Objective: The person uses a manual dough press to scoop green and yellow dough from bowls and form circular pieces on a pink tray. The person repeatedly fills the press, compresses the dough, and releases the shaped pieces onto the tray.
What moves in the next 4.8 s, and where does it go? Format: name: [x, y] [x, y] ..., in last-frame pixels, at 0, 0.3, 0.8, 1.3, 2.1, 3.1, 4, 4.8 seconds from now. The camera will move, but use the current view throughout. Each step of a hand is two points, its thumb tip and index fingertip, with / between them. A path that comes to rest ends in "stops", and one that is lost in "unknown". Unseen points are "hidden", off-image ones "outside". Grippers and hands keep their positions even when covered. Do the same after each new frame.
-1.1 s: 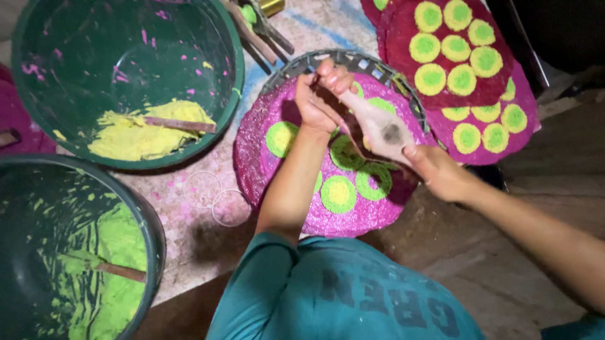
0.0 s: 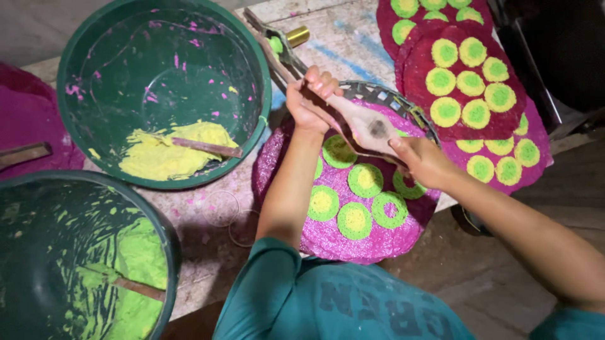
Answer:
wooden dough press with brass cylinder: [363, 123] [348, 133] [493, 153] [399, 147] [302, 169] [314, 198] [378, 186] [416, 162]
pink mat tray on round woven basket: [350, 179] [350, 179] [344, 171] [329, 162] [338, 164] stops
left hand: [298, 81]/[309, 82] [261, 101]/[291, 90] [296, 229]/[270, 203] [252, 151]/[252, 142] [210, 151]/[238, 156] [232, 172]/[255, 180] [313, 148]/[327, 160] [357, 115]/[368, 129]
right hand: [392, 140]/[396, 164] [389, 164]/[365, 171] [510, 210]/[450, 177] [448, 184]/[402, 195] [336, 185]/[347, 196] [351, 213]/[354, 216] [413, 210]/[410, 210] [450, 185]/[447, 189]

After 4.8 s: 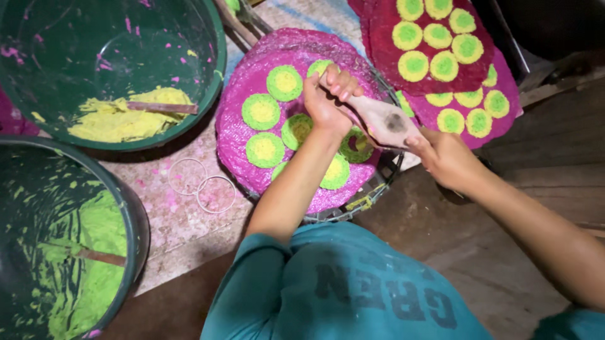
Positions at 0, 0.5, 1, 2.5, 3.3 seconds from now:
wooden dough press with brass cylinder: [380, 118] [373, 114] outside [302, 0] [302, 0]
pink mat tray on round woven basket: [304, 123] [304, 123] [292, 137] [259, 108] [259, 108]
left hand: [317, 69]/[328, 83] [316, 69]/[328, 81] [190, 165]/[201, 150] [318, 194]/[313, 174] [572, 178]/[575, 174]
right hand: [412, 139]/[412, 146] [400, 131]/[400, 131] [375, 16]/[378, 25] [436, 224]/[436, 215] outside

